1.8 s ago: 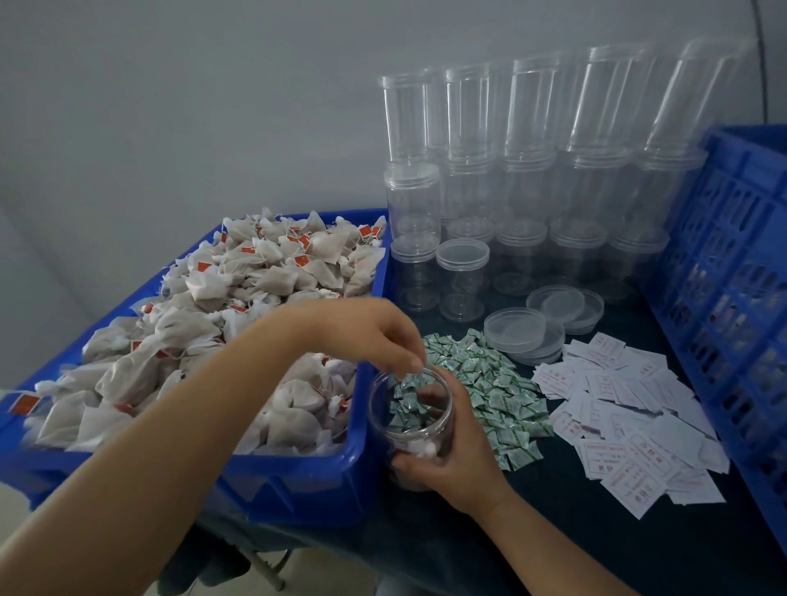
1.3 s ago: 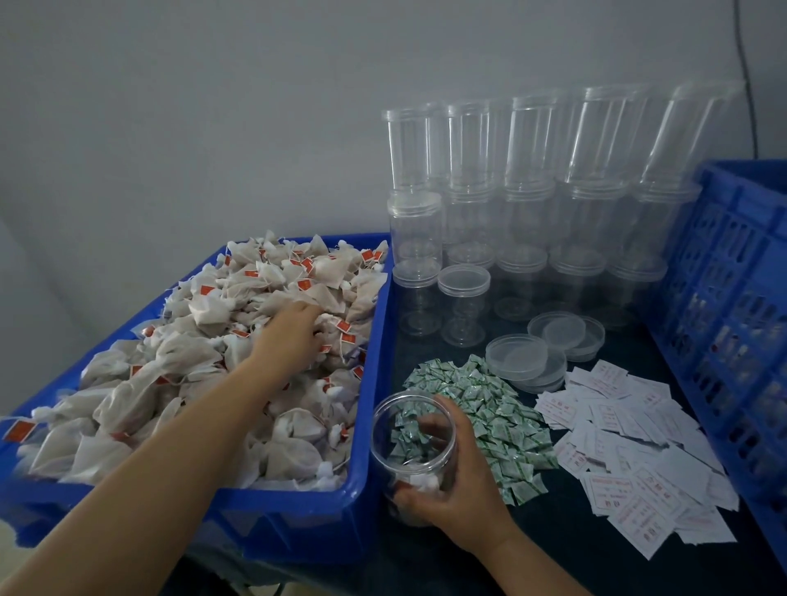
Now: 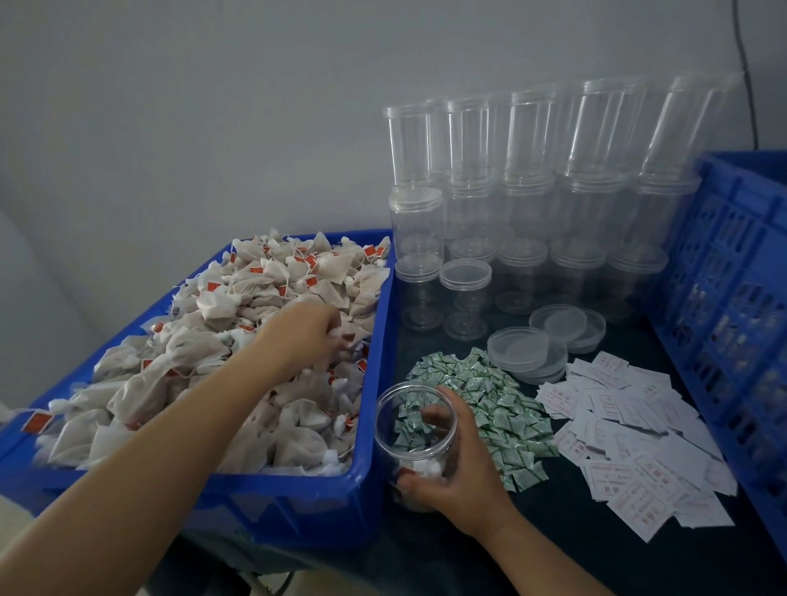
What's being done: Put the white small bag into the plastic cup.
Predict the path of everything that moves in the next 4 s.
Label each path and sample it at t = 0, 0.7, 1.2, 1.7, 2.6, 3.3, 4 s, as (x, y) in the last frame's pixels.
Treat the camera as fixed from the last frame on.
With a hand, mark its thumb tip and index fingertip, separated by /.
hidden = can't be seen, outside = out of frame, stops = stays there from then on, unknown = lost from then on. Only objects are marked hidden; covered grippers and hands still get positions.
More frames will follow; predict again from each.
open clear plastic cup: (418, 445) (418, 449) (417, 449) (423, 457) (424, 460) (417, 445) (417, 445)
white tea bag: (344, 332) (407, 391) (423, 423) (427, 438) (425, 465) stops
left hand: (343, 332)/(337, 330) (425, 372)/(427, 364) (422, 396)/(435, 400) (430, 413)/(446, 416) (431, 446)/(434, 447) (402, 346)/(413, 343) (349, 354)/(335, 309)

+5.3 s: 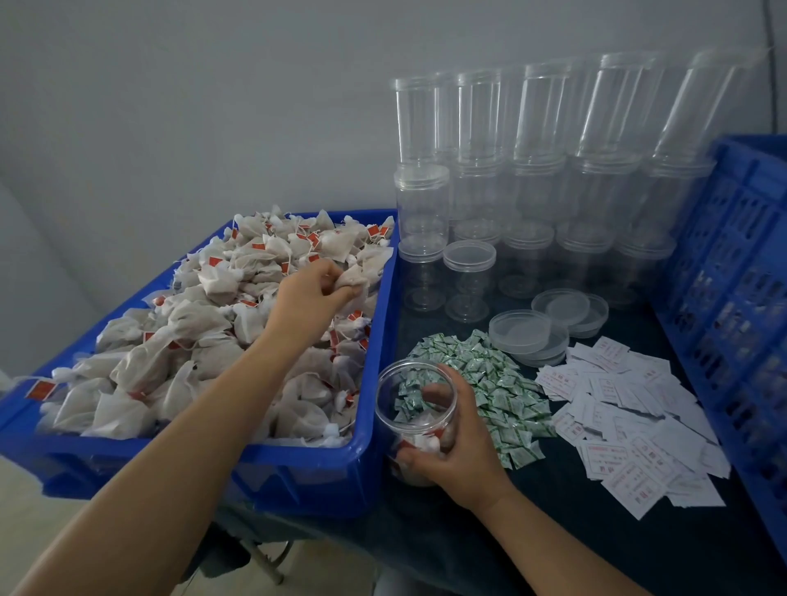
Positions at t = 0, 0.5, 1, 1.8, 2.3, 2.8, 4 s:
white tea bag: (352, 280) (416, 325) (434, 390) (432, 414) (426, 431) hidden (418, 425)
left hand: (361, 284)/(350, 283) (422, 322)/(417, 308) (427, 396)/(428, 378) (420, 391)/(418, 396) (396, 398)/(424, 376) unknown

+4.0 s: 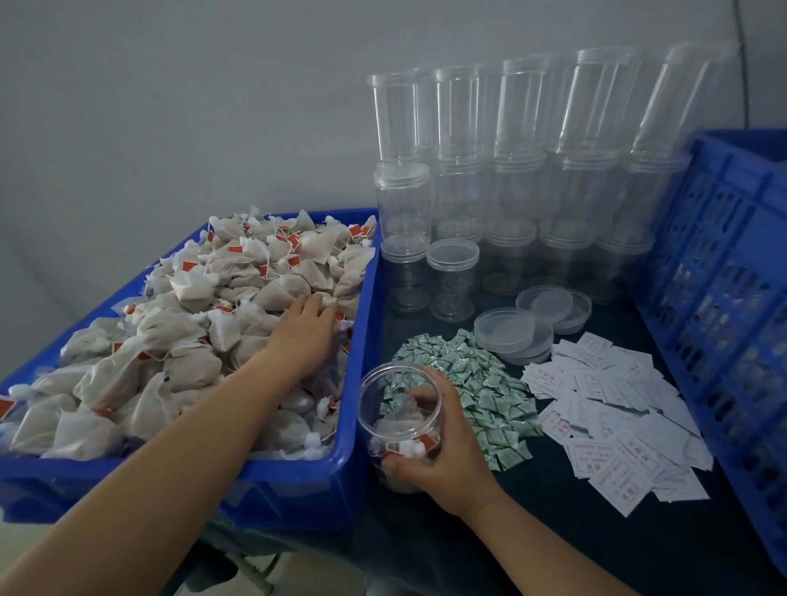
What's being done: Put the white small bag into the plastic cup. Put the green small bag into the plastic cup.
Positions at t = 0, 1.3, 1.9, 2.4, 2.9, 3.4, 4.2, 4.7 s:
white tea bag: hidden hidden (322, 291) (339, 294) (399, 384) (406, 419) (402, 441) (402, 437)
left hand: (341, 336)/(334, 299) (325, 307)/(324, 307) (336, 294)/(319, 267) (338, 285)/(326, 260) (419, 359)/(404, 361) (414, 398)/(421, 399) (402, 414)/(399, 412) (412, 413)/(420, 424)

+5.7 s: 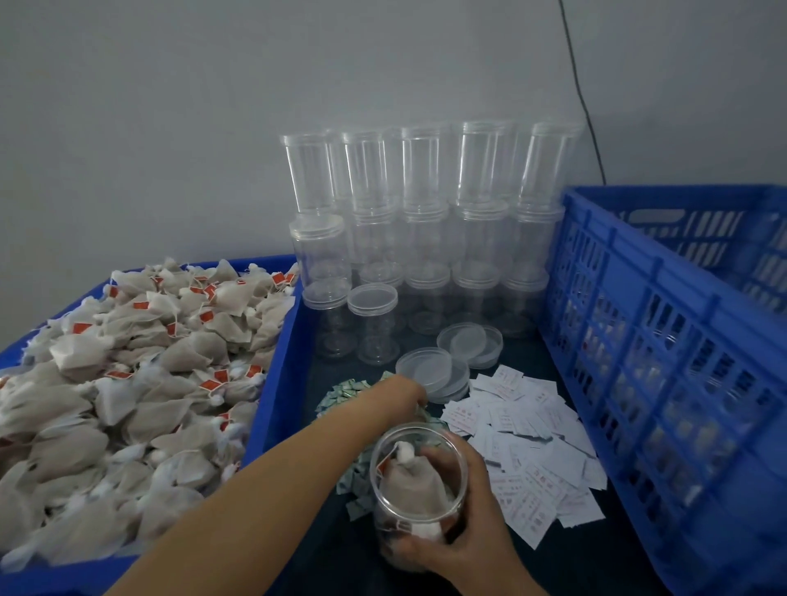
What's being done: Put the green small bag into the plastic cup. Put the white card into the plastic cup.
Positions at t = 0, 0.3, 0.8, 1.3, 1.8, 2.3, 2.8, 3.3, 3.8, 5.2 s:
open clear plastic cup: (419, 495) (415, 497) (416, 498) (418, 510) (422, 511) (425, 500) (423, 498) (426, 497) (425, 510) (424, 504)
small green sachet: hidden (418, 409) (418, 408) (424, 481) (428, 483) (431, 486) (431, 486) (431, 486) (431, 486) hidden
white printed card: hidden hidden hidden hidden hidden (461, 420) (463, 418) (454, 386) (437, 445) outside
left hand: (421, 418)/(426, 399) (408, 407)/(414, 400) (421, 407)/(426, 397) (412, 467)/(420, 471) (409, 452)/(411, 463) (463, 402)/(461, 394) (464, 416)/(456, 407) (448, 379)/(445, 377) (431, 425)/(437, 420) (424, 525)/(434, 392)
right hand: (388, 547)/(422, 436) (384, 547)/(422, 434) (389, 552)/(423, 441) (388, 540)/(427, 434) (388, 537)/(433, 428) (394, 533)/(441, 430) (400, 532)/(443, 429) (404, 531)/(443, 430) (398, 533)/(435, 430) (399, 538)/(437, 433)

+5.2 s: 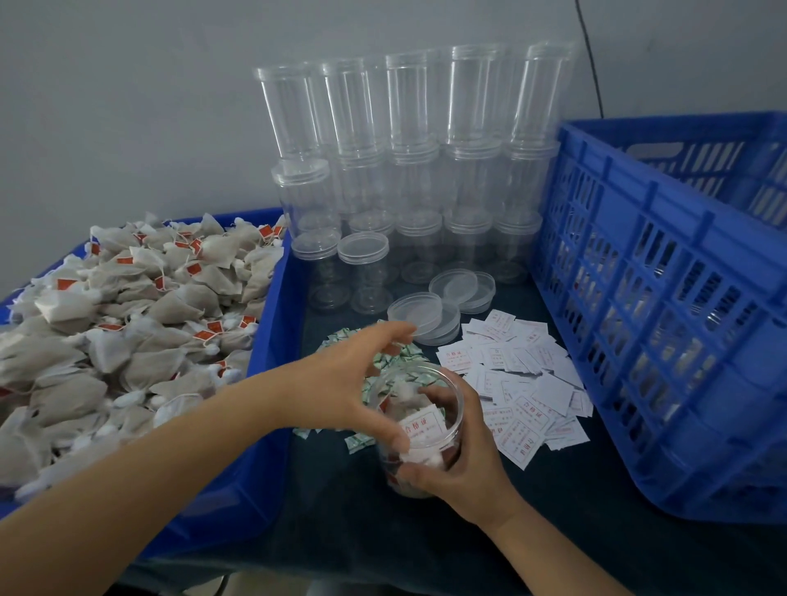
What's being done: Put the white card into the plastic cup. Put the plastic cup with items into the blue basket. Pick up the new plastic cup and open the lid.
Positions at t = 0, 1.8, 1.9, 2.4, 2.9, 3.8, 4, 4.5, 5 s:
open clear plastic cup: (417, 430) (769, 125) (778, 159) hidden hidden hidden hidden hidden hidden
clear round plastic lid: (363, 247) (363, 247) (363, 247) (363, 247) (363, 247) (363, 247) (363, 247) (358, 245) (418, 274)
left hand: (417, 445)/(425, 328) (592, 326)/(572, 252) (597, 326)/(581, 254) (607, 327)/(604, 260) (600, 339)/(611, 275) (436, 337)/(441, 290) (384, 332)/(386, 297) (362, 315)/(361, 299) (370, 342)/(363, 262)
right hand: (395, 462)/(429, 367) (774, 94)/(783, 45) (764, 151)/(774, 97) (737, 330)/(704, 303) (744, 328)/(723, 311) (402, 183)/(426, 172) (350, 252)/(381, 202) (336, 263)/(374, 230) (399, 242)/(397, 261)

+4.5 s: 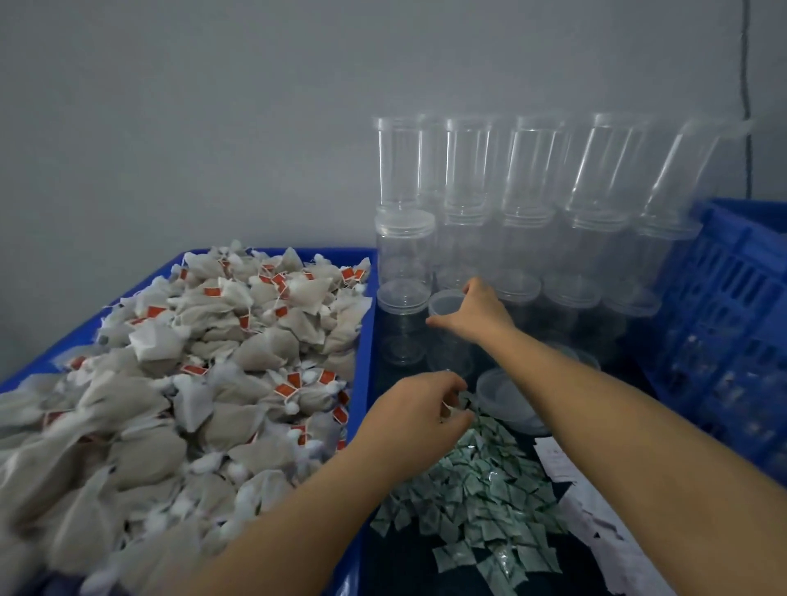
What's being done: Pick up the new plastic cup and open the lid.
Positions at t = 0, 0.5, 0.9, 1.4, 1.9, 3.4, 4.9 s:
clear plastic cup: (450, 338) (483, 351) (531, 447) (521, 450) (521, 442) (525, 418) (424, 331)
clear round plastic lid: (448, 304) (543, 363) (599, 501) (581, 496) (582, 486) (591, 453) (511, 380)
left hand: (473, 403)/(469, 379) (480, 437)/(486, 344) (521, 479)/(593, 469) (569, 468)/(589, 454) (579, 464)/(576, 448) (507, 441)/(565, 401) (457, 344)/(398, 303)
right hand: (423, 321)/(465, 289) (524, 323)/(508, 338) (566, 436)/(512, 482) (556, 435)/(530, 503) (557, 429)/(539, 482) (634, 392)/(558, 466) (456, 360)/(499, 334)

